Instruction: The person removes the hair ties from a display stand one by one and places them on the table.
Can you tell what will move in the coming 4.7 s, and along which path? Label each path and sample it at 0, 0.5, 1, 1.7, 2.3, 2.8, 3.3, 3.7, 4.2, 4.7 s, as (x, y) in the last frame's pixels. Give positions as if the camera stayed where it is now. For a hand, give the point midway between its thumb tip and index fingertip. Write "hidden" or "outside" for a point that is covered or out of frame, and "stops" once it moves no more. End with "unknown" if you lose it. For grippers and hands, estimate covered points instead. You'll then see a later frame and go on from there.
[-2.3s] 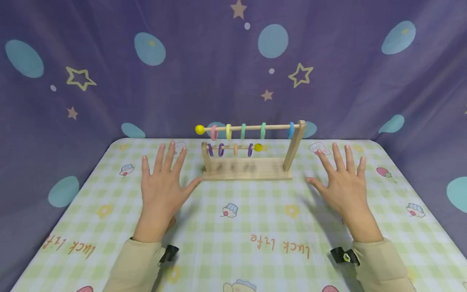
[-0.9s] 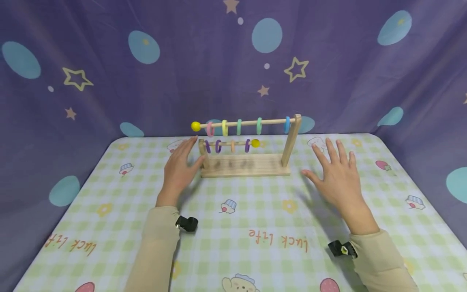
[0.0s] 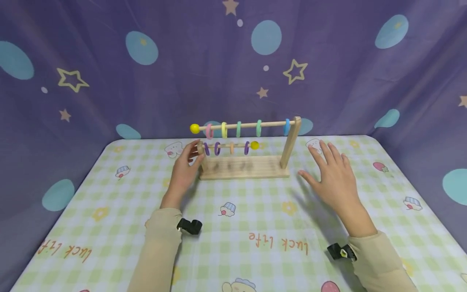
purple hair tie: (247, 148) (247, 148) (247, 148) (247, 148) (247, 148) (247, 148) (247, 148) (250, 146) (255, 146) (260, 146)
right hand: (296, 159) (287, 157) (266, 157) (247, 155) (240, 155) (237, 154) (238, 153) (242, 152) (248, 152) (254, 153)

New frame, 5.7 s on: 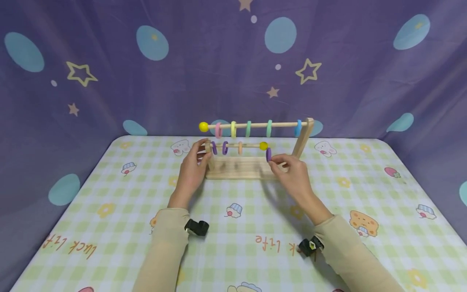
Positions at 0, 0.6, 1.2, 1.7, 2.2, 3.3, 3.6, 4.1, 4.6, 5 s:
purple hair tie: (269, 155) (254, 162) (233, 171) (222, 181) (219, 185) (215, 193) stops
right hand: (262, 162) (248, 168) (229, 176) (218, 185) (214, 189) (212, 192) (213, 187) (219, 172) (230, 161) (236, 157)

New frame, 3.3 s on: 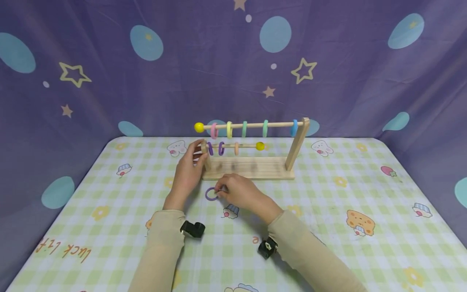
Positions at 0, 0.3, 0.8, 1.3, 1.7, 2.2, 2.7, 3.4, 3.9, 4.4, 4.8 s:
peach hair tie: (236, 148) (236, 148) (236, 148) (236, 148) (236, 148) (236, 148) (236, 149) (236, 149) (239, 148) (242, 146) (246, 147)
right hand: (209, 193) (209, 188) (215, 172) (227, 162) (233, 157) (231, 154) (229, 154) (227, 154) (231, 154) (235, 152) (240, 152)

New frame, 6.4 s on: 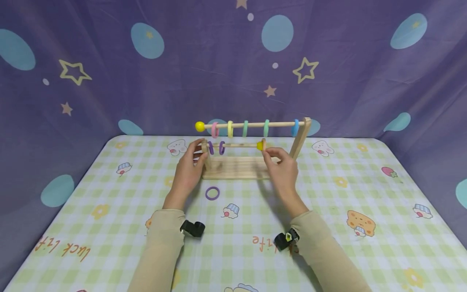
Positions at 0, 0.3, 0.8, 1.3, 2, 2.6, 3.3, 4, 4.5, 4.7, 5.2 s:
peach hair tie: (263, 144) (263, 145) (266, 148) (263, 154) (257, 161) (248, 167) (236, 174) (230, 184) (228, 187) (228, 188) (226, 193)
right hand: (257, 151) (257, 152) (258, 154) (256, 159) (250, 165) (242, 173) (232, 180) (226, 188) (225, 191) stops

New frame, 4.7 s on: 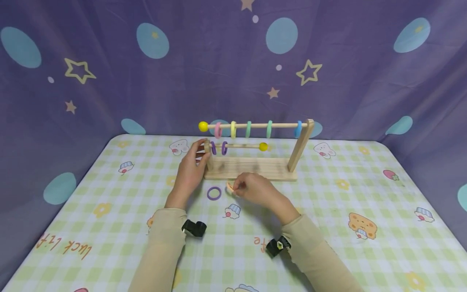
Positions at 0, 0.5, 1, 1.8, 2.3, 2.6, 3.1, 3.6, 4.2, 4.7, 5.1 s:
purple hair tie: (225, 148) (225, 148) (225, 148) (225, 148) (224, 148) (225, 148) (230, 147) (239, 147) (249, 147) (256, 146) (260, 147)
right hand: (227, 192) (224, 190) (223, 176) (218, 155) (215, 154) (217, 154) (224, 153) (233, 153) (242, 153) (249, 152) (252, 153)

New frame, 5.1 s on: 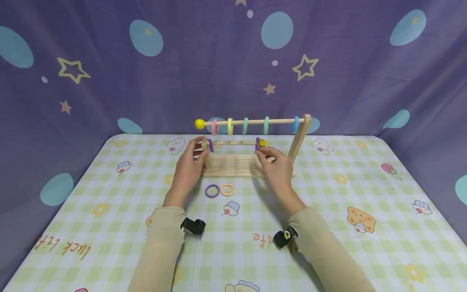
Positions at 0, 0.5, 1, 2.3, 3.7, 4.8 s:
purple hair tie: (258, 144) (262, 144) (264, 145) (257, 163) (244, 185) (246, 191)
right hand: (249, 150) (254, 150) (256, 152) (253, 168) (242, 188) (236, 179)

